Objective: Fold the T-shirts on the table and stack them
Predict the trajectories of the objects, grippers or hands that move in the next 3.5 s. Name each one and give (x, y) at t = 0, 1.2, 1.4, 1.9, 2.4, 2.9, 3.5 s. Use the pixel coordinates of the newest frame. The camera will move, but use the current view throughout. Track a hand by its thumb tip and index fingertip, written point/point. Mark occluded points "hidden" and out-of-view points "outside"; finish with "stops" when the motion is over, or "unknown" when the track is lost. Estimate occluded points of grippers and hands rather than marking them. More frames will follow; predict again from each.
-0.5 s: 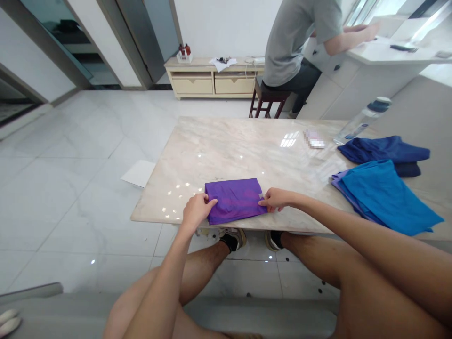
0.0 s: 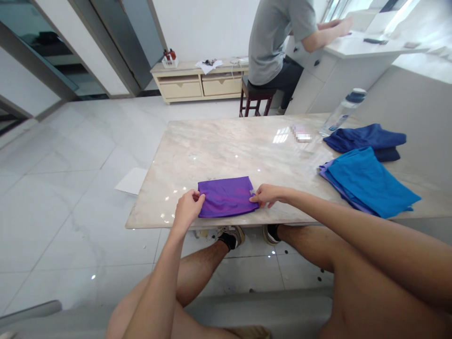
purple folded T-shirt: (227, 197) (222, 198) (221, 200) (222, 204) (222, 207) (223, 208) (171, 205)
left hand: (203, 196)/(202, 198) (200, 197)/(198, 199) (195, 203)/(193, 203) (200, 224)/(192, 230) (194, 205)/(188, 211) (202, 196)/(201, 196) (191, 205)/(189, 191)
right hand: (245, 203)/(257, 204) (241, 207)/(250, 214) (241, 221)/(251, 224) (243, 205)/(254, 206) (258, 200)/(258, 196) (254, 184)/(256, 185) (249, 186)/(252, 187)

